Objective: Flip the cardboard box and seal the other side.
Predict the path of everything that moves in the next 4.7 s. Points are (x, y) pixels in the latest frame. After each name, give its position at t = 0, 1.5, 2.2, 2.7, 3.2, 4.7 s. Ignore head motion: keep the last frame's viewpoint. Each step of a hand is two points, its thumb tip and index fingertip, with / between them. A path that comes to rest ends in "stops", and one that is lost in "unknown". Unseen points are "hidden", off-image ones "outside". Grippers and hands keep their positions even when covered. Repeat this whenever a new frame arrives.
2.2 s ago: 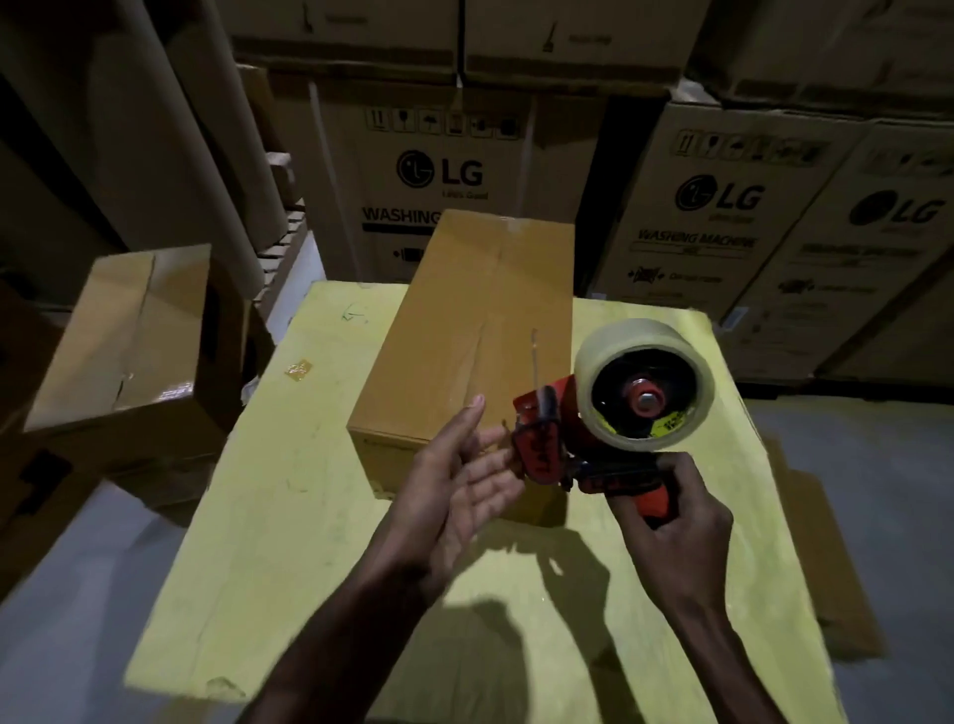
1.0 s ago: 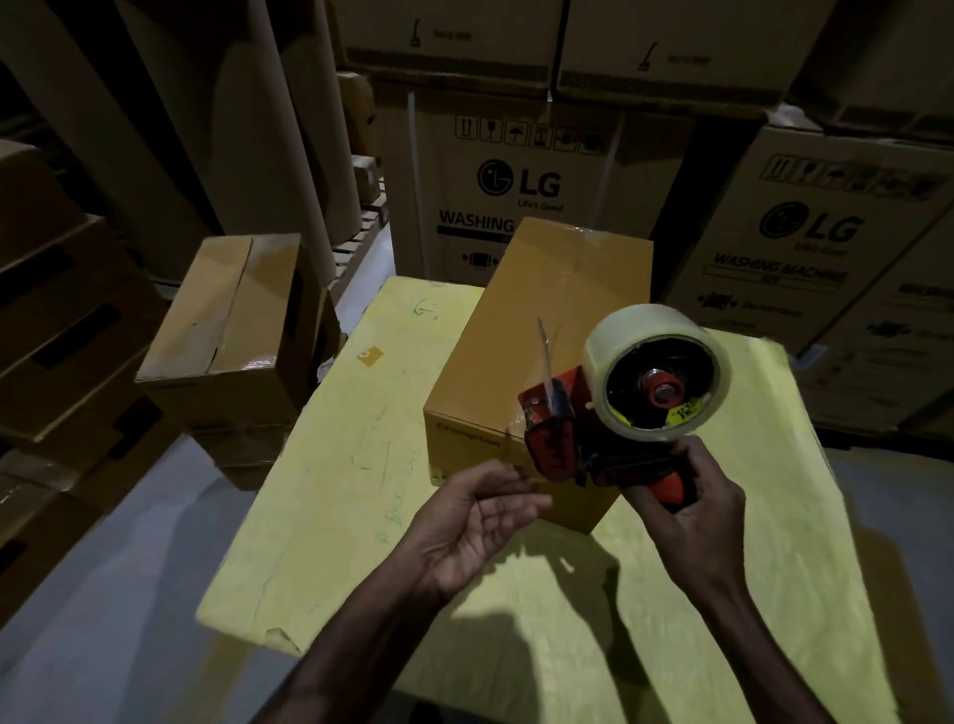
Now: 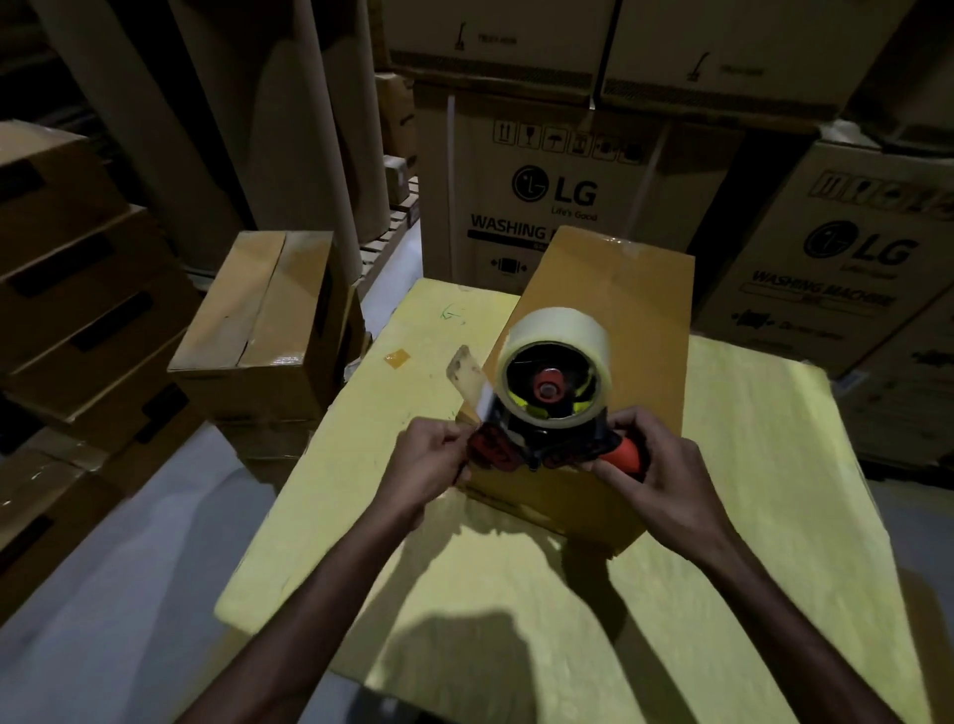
red tape dispenser with clear tape roll: (544, 411) (524, 397) (526, 403) (508, 416) (538, 431) (627, 447)
left hand: (473, 433)/(484, 458) (446, 402)/(438, 436) (433, 413)/(441, 402) (462, 437)/(442, 461) (464, 430)/(448, 445) (520, 460)/(521, 432)
right hand: (586, 463)/(600, 429) (584, 436)/(580, 403) (580, 441)/(580, 408) (569, 451)/(563, 410) (605, 478)/(590, 423) (708, 486)/(692, 432)

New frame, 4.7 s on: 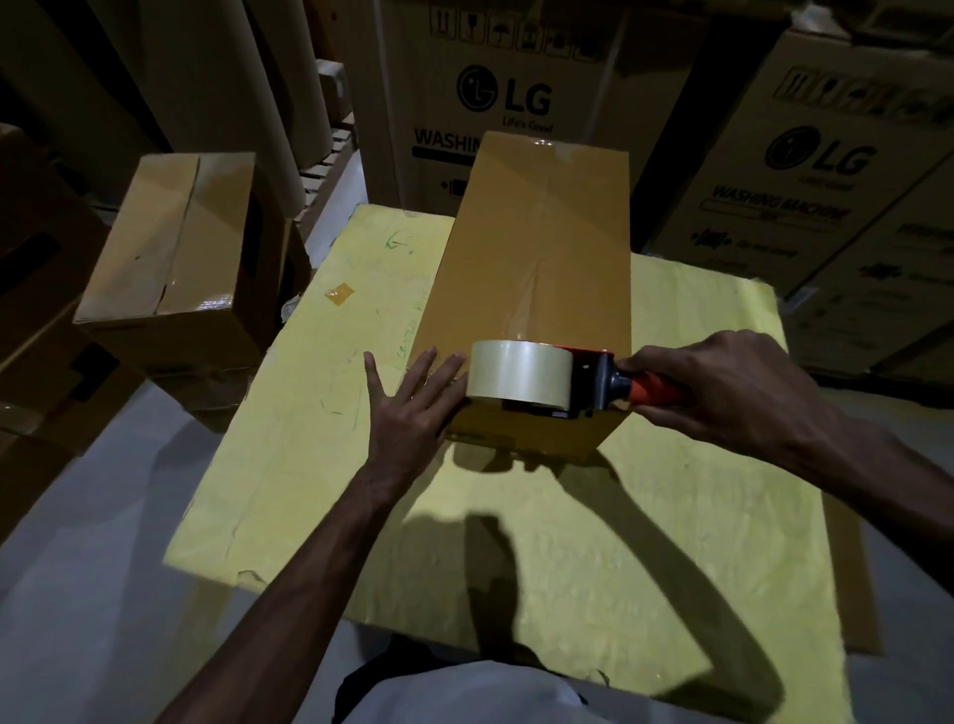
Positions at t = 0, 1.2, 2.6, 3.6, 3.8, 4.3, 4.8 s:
red tape dispenser with clear tape roll: (563, 379) (652, 389) (743, 406) (701, 426) (705, 430) (702, 437) (684, 428)
left hand: (461, 397)/(461, 369) (524, 411)/(525, 366) (615, 441)/(607, 374) (594, 431)/(610, 380) (593, 430)/(612, 380) (595, 438)/(608, 384) (593, 438)/(604, 377)
right hand: (643, 414)/(628, 360) (732, 426)/(721, 376) (807, 452)/(793, 406) (727, 463)/(725, 460) (731, 468)/(733, 460) (726, 479)/(736, 460) (725, 468)/(726, 428)

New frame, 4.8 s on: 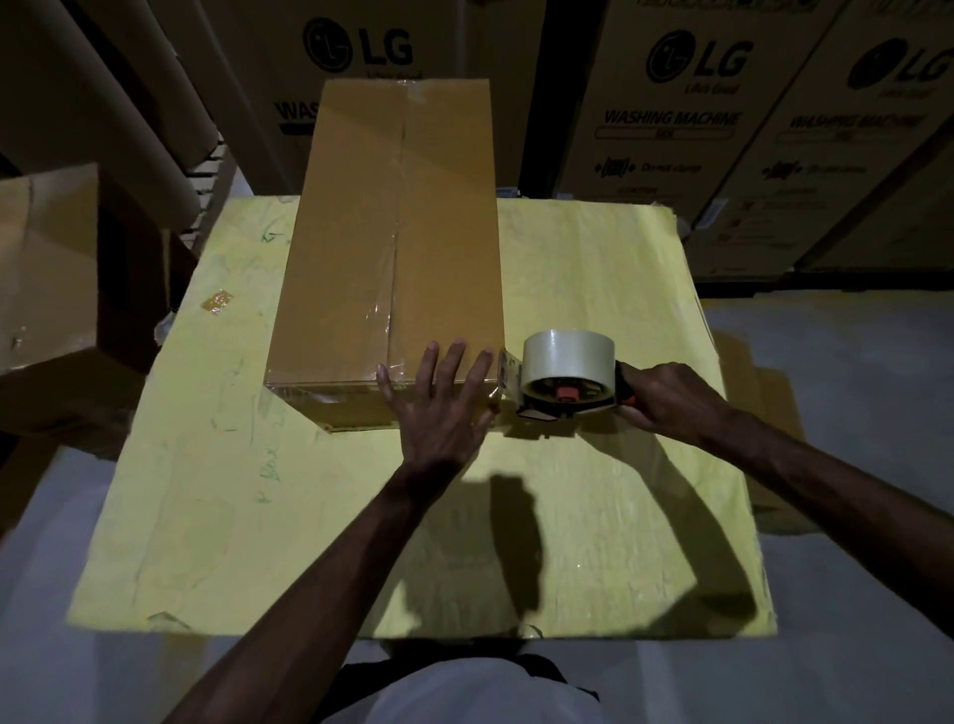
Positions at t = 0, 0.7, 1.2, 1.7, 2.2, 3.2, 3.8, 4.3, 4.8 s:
left hand: (489, 407)/(476, 345) (506, 398)/(481, 338) (508, 407)/(475, 340) (468, 410)/(436, 344) (314, 369)/(303, 347) (319, 390)/(272, 373) (265, 395)/(239, 340) (280, 388)/(277, 342) (270, 380)/(281, 337)
right hand: (623, 408)/(614, 369) (604, 425)/(614, 423) (557, 415)/(554, 429) (579, 413)/(607, 409) (455, 372)/(478, 333) (412, 403)/(478, 372) (499, 390)/(494, 311) (485, 392)/(469, 327) (482, 365)/(469, 324)

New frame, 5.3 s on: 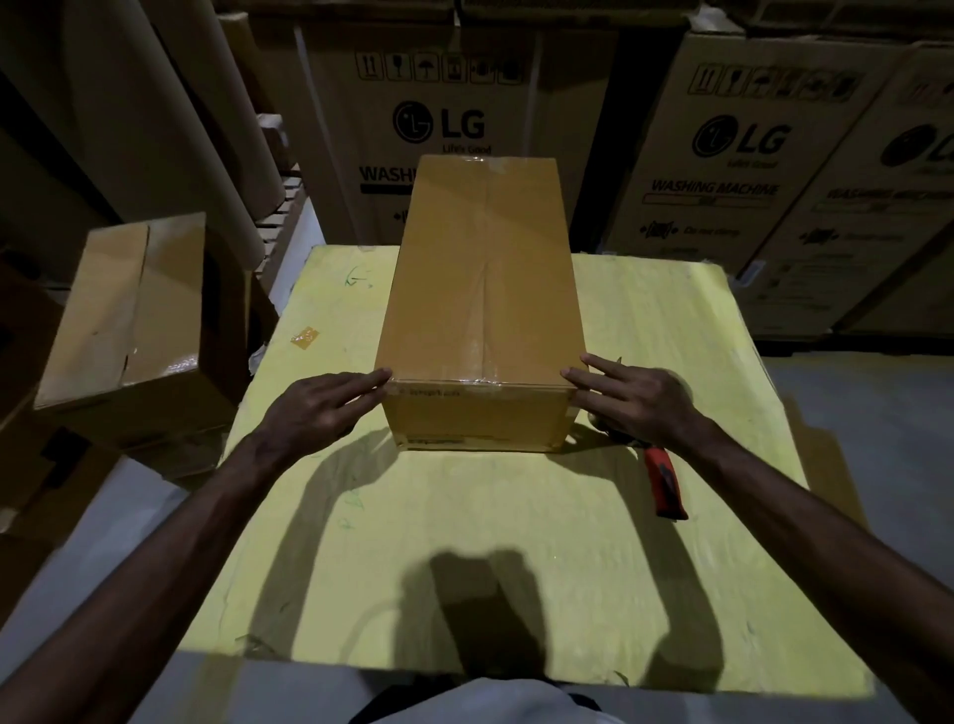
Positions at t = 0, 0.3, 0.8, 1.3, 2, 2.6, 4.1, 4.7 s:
brown cardboard box with clear taped seam: (484, 297) (484, 297) (484, 297) (484, 297) (484, 297) (484, 297) (478, 292) (619, 209)
left hand: (350, 395)/(384, 379) (363, 415)/(381, 387) (480, 388)/(481, 382) (484, 397)/(480, 383) (452, 392)/(413, 376) (386, 399)/(365, 377) (416, 328)/(429, 335) (509, 372)/(490, 331)
right hand: (590, 396)/(572, 385) (612, 417)/(588, 387) (491, 389)/(492, 380) (487, 404)/(495, 384) (533, 400)/(561, 380) (571, 405)/(577, 385) (547, 318)/(546, 330) (730, 377)/(695, 357)

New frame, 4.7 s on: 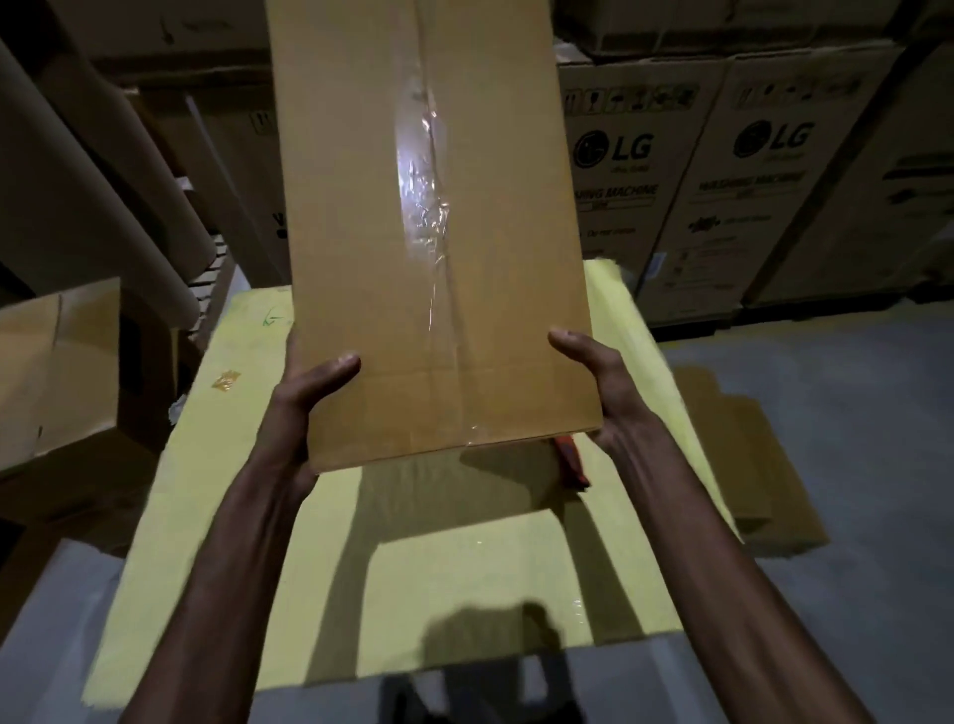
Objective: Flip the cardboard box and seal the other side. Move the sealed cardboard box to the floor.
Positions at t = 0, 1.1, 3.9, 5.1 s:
brown cardboard box with clear taped seam: (437, 216) (953, 278) (787, 435) (787, 435)
left hand: (356, 363)/(350, 334) outside/(911, 298) (865, 391)/(833, 383) (564, 531)/(526, 515)
right hand: (549, 340)/(534, 331) outside (877, 391)/(879, 379) (574, 507)/(556, 465)

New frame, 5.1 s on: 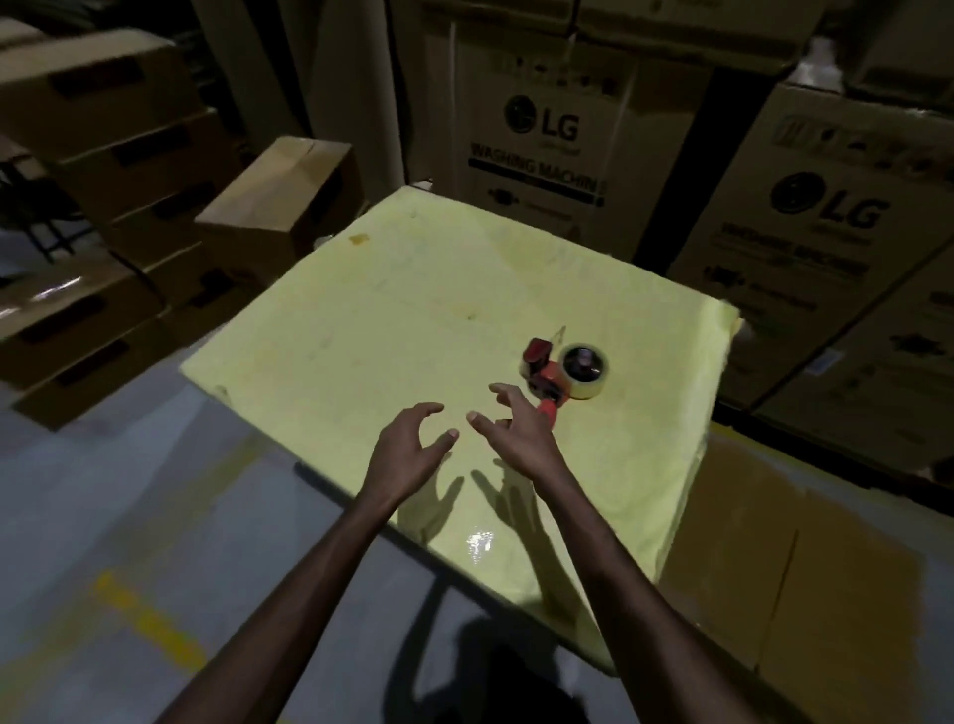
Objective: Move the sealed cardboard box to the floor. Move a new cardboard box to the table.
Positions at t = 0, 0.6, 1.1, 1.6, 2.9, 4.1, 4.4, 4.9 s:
brown cardboard box with torn grey patches: (280, 202) (280, 202) (280, 202) (278, 188) (284, 104) (443, 253) (443, 251) (442, 291)
left hand: (455, 430)/(442, 407) (243, 367)/(238, 362) (186, 255)/(187, 257) (222, 198)/(210, 199) (220, 156)/(198, 138) (375, 227)/(370, 209) (381, 222)/(383, 219) (368, 258)/(366, 246)
right hand: (467, 413)/(488, 388) (247, 363)/(268, 349) (188, 248)/(214, 245) (261, 203)/(301, 205) (274, 113)/(334, 116) (441, 265)/(477, 290) (436, 272)/(464, 285) (469, 308)/(481, 333)

